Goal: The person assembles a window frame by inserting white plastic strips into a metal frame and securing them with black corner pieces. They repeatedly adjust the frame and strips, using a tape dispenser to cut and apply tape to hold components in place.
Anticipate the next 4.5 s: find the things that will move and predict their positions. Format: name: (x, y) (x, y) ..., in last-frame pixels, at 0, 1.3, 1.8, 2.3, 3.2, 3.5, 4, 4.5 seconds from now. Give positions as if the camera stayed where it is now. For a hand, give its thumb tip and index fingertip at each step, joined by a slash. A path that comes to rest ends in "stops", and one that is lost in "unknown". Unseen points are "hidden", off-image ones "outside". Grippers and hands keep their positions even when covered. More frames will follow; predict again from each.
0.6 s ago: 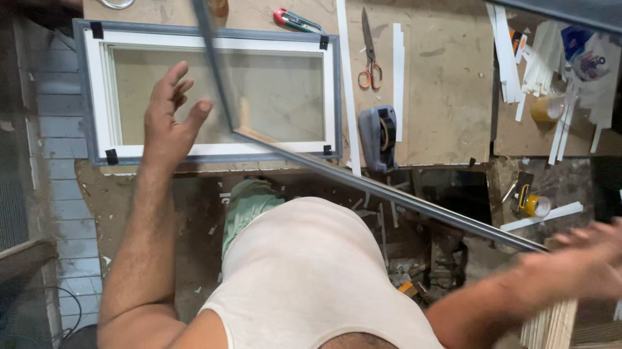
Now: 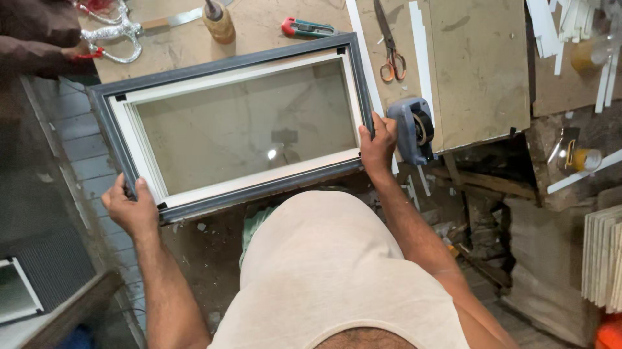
gray rectangular frame: (236, 126) (234, 119) (234, 119) (231, 127) (249, 123) (261, 118) (259, 112) (257, 114)
clear glass pane: hidden (402, 170) (415, 163) (233, 128) (251, 122) (262, 118) (260, 111) (258, 113)
left hand: (138, 177)/(118, 171) (237, 185)/(221, 177) (242, 158)/(245, 141) (143, 191)/(122, 177) (163, 188)/(132, 172) (168, 185)/(132, 171) (165, 184)/(133, 170) (174, 180)/(132, 165)
right hand: (361, 125)/(373, 109) outside outside (367, 137)/(375, 111) (358, 130)/(364, 107) (363, 128)/(365, 107) (364, 131)/(366, 107) (358, 132)/(356, 108)

